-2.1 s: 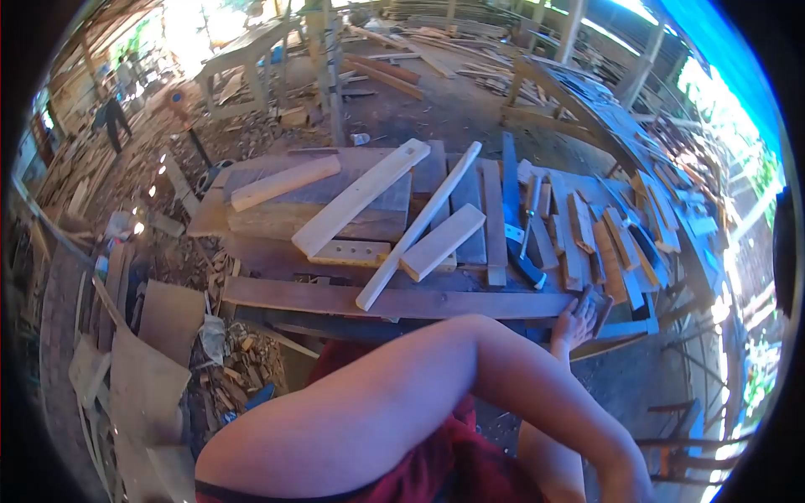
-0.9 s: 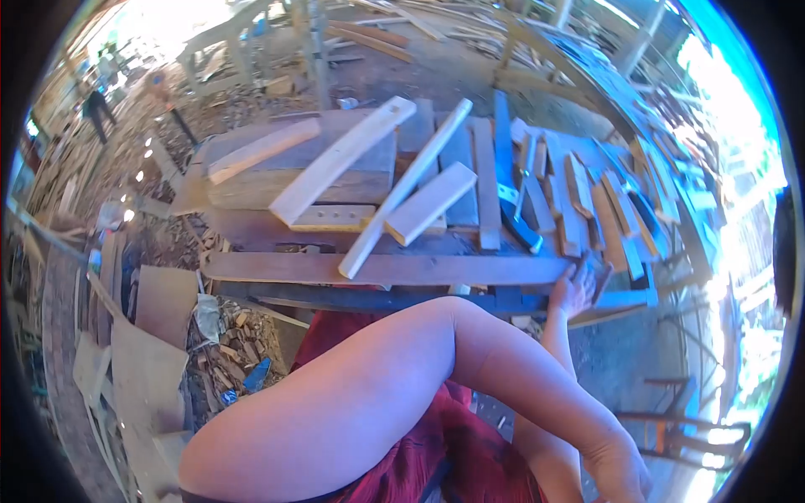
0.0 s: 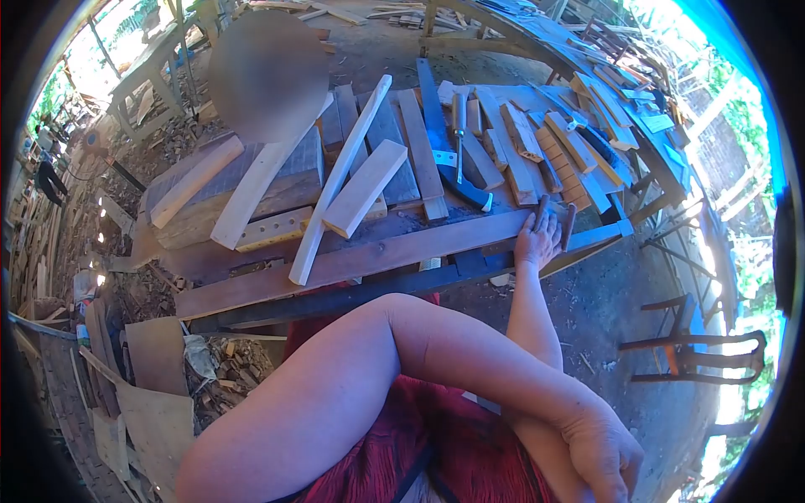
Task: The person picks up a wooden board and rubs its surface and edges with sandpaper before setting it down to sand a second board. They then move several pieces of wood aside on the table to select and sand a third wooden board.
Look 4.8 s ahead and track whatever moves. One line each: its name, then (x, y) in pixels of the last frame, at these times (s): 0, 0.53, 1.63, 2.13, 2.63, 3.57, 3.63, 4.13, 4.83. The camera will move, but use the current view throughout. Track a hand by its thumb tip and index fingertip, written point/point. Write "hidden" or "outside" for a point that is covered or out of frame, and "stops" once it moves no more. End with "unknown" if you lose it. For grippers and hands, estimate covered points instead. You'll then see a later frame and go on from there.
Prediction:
left hand: outside (613, 493)/(592, 502) unknown

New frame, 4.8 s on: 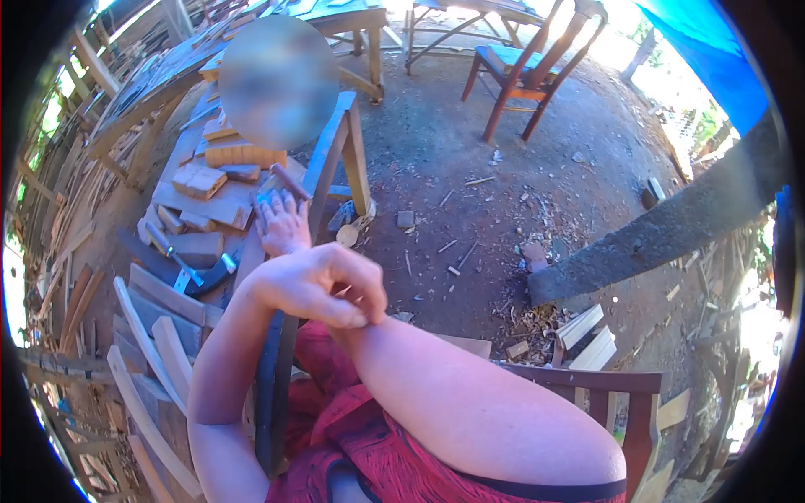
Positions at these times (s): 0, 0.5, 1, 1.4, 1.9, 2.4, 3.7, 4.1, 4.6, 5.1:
long thin pale wood strip: (146, 350) (146, 350) (146, 350) (146, 350) (146, 350) (146, 350) (146, 350) (165, 382) (165, 380) (180, 376)
short pale wood block: (175, 361) (175, 361) (175, 361) (175, 361) (175, 361) (175, 361) (175, 361) (177, 362) (178, 365) (205, 361)
left hand: (370, 341)/(395, 323) (379, 343)/(397, 331) (367, 356)/(391, 328) (397, 427)/(434, 403) (350, 372)/(371, 359) (348, 390)/(363, 364) (306, 455)/(305, 416) (200, 400)/(168, 394) (202, 404)/(169, 395) (223, 414)/(188, 395)

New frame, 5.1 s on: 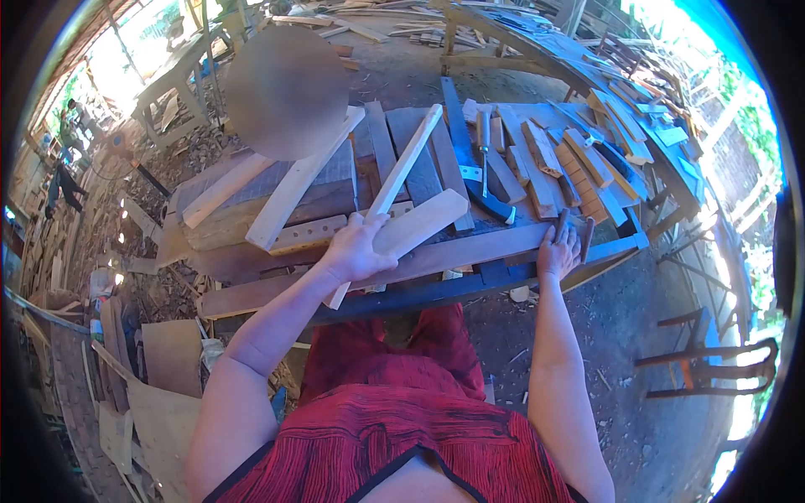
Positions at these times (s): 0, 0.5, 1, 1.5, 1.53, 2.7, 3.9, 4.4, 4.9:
folded brown sandpaper: (575, 233) (575, 231) (574, 232) (575, 232) (575, 232) (574, 232) (588, 233) (516, 233) (512, 235)
long thin pale wood strip: (385, 199) (388, 189) (482, 146) (491, 164) stops
short pale wood block: (419, 224) (413, 206) (515, 154) (511, 174) stops
wide flat grey wooden board: (418, 161) (418, 161) (418, 161) (418, 161) (418, 161) (413, 152) (465, 246) (453, 247) (455, 249)
left hand: (390, 263)/(384, 217) (390, 249)/(383, 218) (503, 181)/(480, 159) (463, 171)/(444, 144) (448, 167)/(428, 143) (451, 195)/(434, 163) (394, 233)/(434, 231) (381, 216)/(425, 227) (390, 225)/(426, 235)
right hand: (552, 228)/(567, 223) (551, 229)/(567, 223) (550, 229)/(566, 221) (551, 228)/(567, 225) (551, 229)/(567, 226) (552, 230)/(568, 215) (583, 229)/(589, 215) (492, 242)/(507, 225) (492, 254)/(501, 233)

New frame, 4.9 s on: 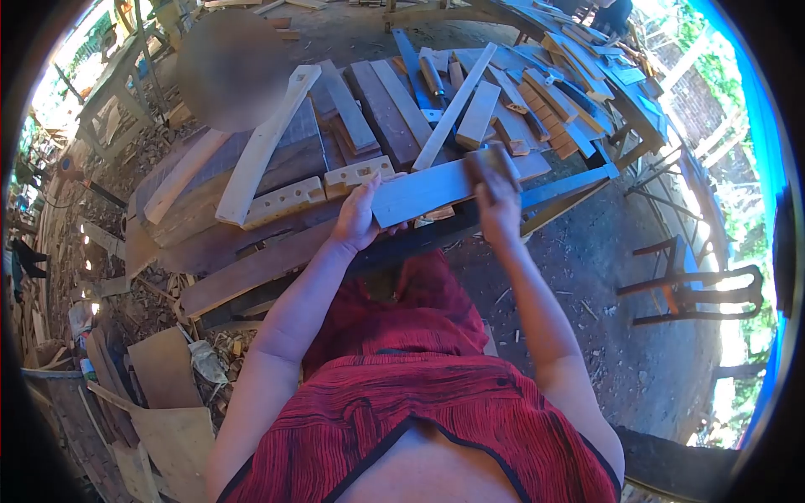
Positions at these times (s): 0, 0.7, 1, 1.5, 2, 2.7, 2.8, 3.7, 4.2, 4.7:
folded brown sandpaper: (492, 169) (495, 169) (526, 164) (516, 162) (470, 180) (446, 190) (511, 168) (505, 166) (507, 168) (409, 191)
wide flat grey wooden board: (436, 190) (444, 186) (448, 190) (442, 188) (451, 185) (451, 178) (447, 177) (437, 177) (439, 175) (451, 172)
right hand: (474, 190)/(480, 169) (482, 188)/(488, 170) (505, 166)/(515, 155) (494, 165)/(500, 147) (458, 196)/(460, 169) (435, 209)/(432, 177) (491, 174)/(496, 154) (487, 170)/(493, 151) (488, 174)/(493, 154) (405, 213)/(403, 180)

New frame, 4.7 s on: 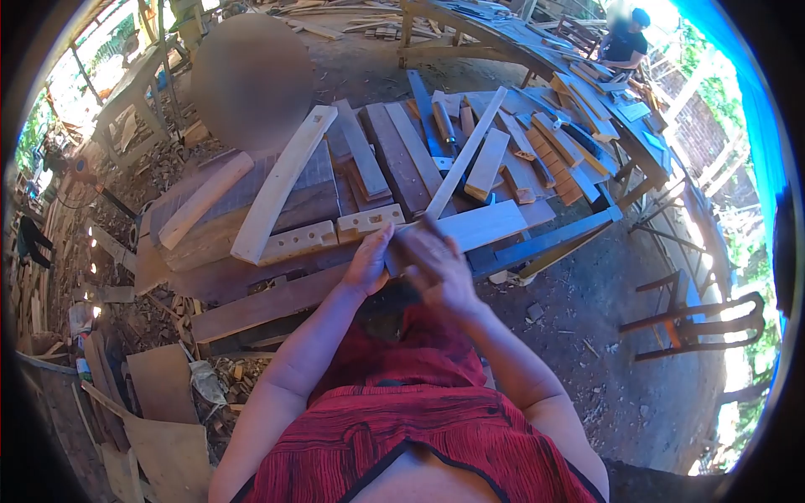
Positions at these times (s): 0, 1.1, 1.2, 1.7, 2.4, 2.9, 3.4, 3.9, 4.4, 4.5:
folded brown sandpaper: (419, 244) (518, 214) (481, 219) (523, 218) (518, 223) (439, 244) (430, 245) (526, 219) (530, 215) (548, 210)
left hand: (377, 221)/(405, 222) (386, 224)/(415, 228) (385, 222)/(416, 228) (388, 222)/(414, 227) (390, 226)/(416, 230) (383, 221)/(413, 225) (382, 218)/(414, 225) (391, 230)/(409, 225) (398, 277)/(418, 247) (403, 273)/(421, 251)
right hand: (414, 265)/(413, 233) (499, 215)/(507, 198) (465, 226)/(472, 202) (508, 222)/(512, 203) (502, 228)/(505, 208) (438, 267)/(435, 238) (422, 264)/(429, 233) (516, 221)/(519, 204) (525, 216)/(526, 201) (535, 211)/(538, 195)

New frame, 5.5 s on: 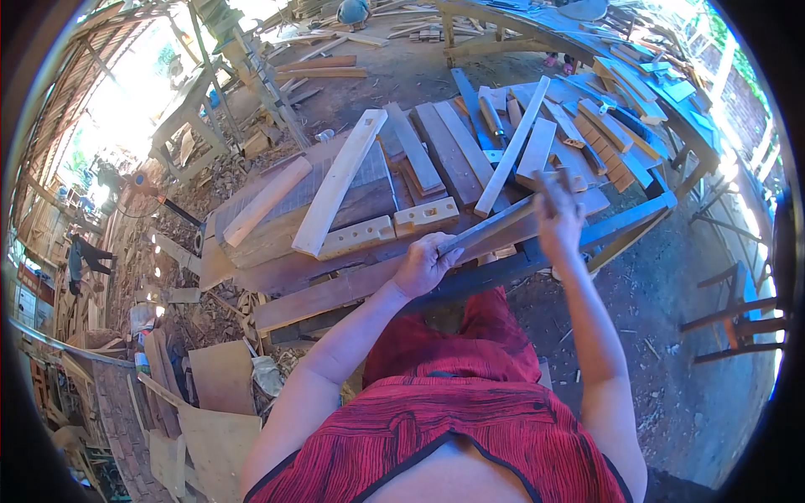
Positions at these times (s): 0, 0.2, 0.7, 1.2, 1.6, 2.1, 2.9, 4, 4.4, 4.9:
folded brown sandpaper: (555, 189) (461, 236) (570, 186) (564, 182) (500, 212) (583, 180) (578, 212) (524, 216) (566, 208) (479, 234)
left hand: (457, 252)/(458, 248) (456, 252)/(456, 246) (459, 251)/(460, 247) (460, 252)/(461, 246) (457, 253)/(460, 247) (459, 253)/(462, 244) (454, 249)/(459, 220) (449, 250)/(448, 228) stops
right hand: (535, 202)/(541, 179) (458, 265)/(453, 232) (548, 198)/(553, 177) (545, 200)/(546, 175) (490, 234)/(492, 205) (570, 188)/(576, 172) (566, 214)/(569, 194) (511, 230)/(517, 202) (548, 220)/(556, 198) (478, 255)/(477, 226)

